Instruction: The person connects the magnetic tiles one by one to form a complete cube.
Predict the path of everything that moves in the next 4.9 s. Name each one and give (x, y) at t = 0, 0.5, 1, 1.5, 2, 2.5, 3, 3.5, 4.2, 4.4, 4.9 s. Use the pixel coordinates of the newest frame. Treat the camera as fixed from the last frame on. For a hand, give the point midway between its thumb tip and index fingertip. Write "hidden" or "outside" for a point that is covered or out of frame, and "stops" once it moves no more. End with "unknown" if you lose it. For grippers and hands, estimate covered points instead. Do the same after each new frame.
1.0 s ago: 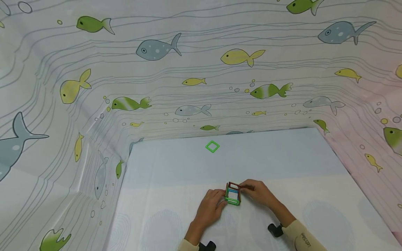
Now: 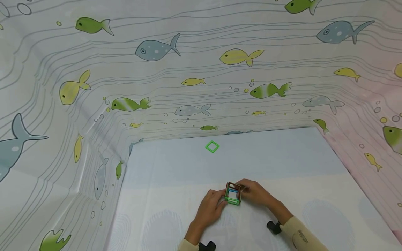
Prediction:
left hand: (224, 198) (224, 198) (224, 198) (225, 199) (226, 199) (225, 204) stops
right hand: (233, 192) (231, 192) (232, 192) (229, 190) (228, 192) (229, 191) (230, 192) (235, 180) (211, 144) (206, 144) (204, 148)

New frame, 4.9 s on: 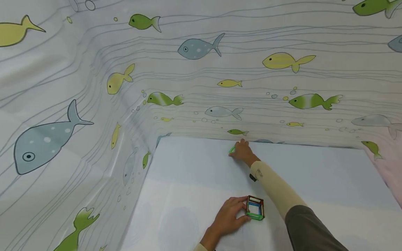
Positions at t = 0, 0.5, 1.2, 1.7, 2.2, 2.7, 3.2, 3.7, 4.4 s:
green square magnetic tile: (233, 150) (236, 151) (261, 158) (271, 176) (263, 195) (259, 205) stops
right hand: (230, 152) (234, 153) (254, 158) (262, 176) (255, 195) (252, 204) stops

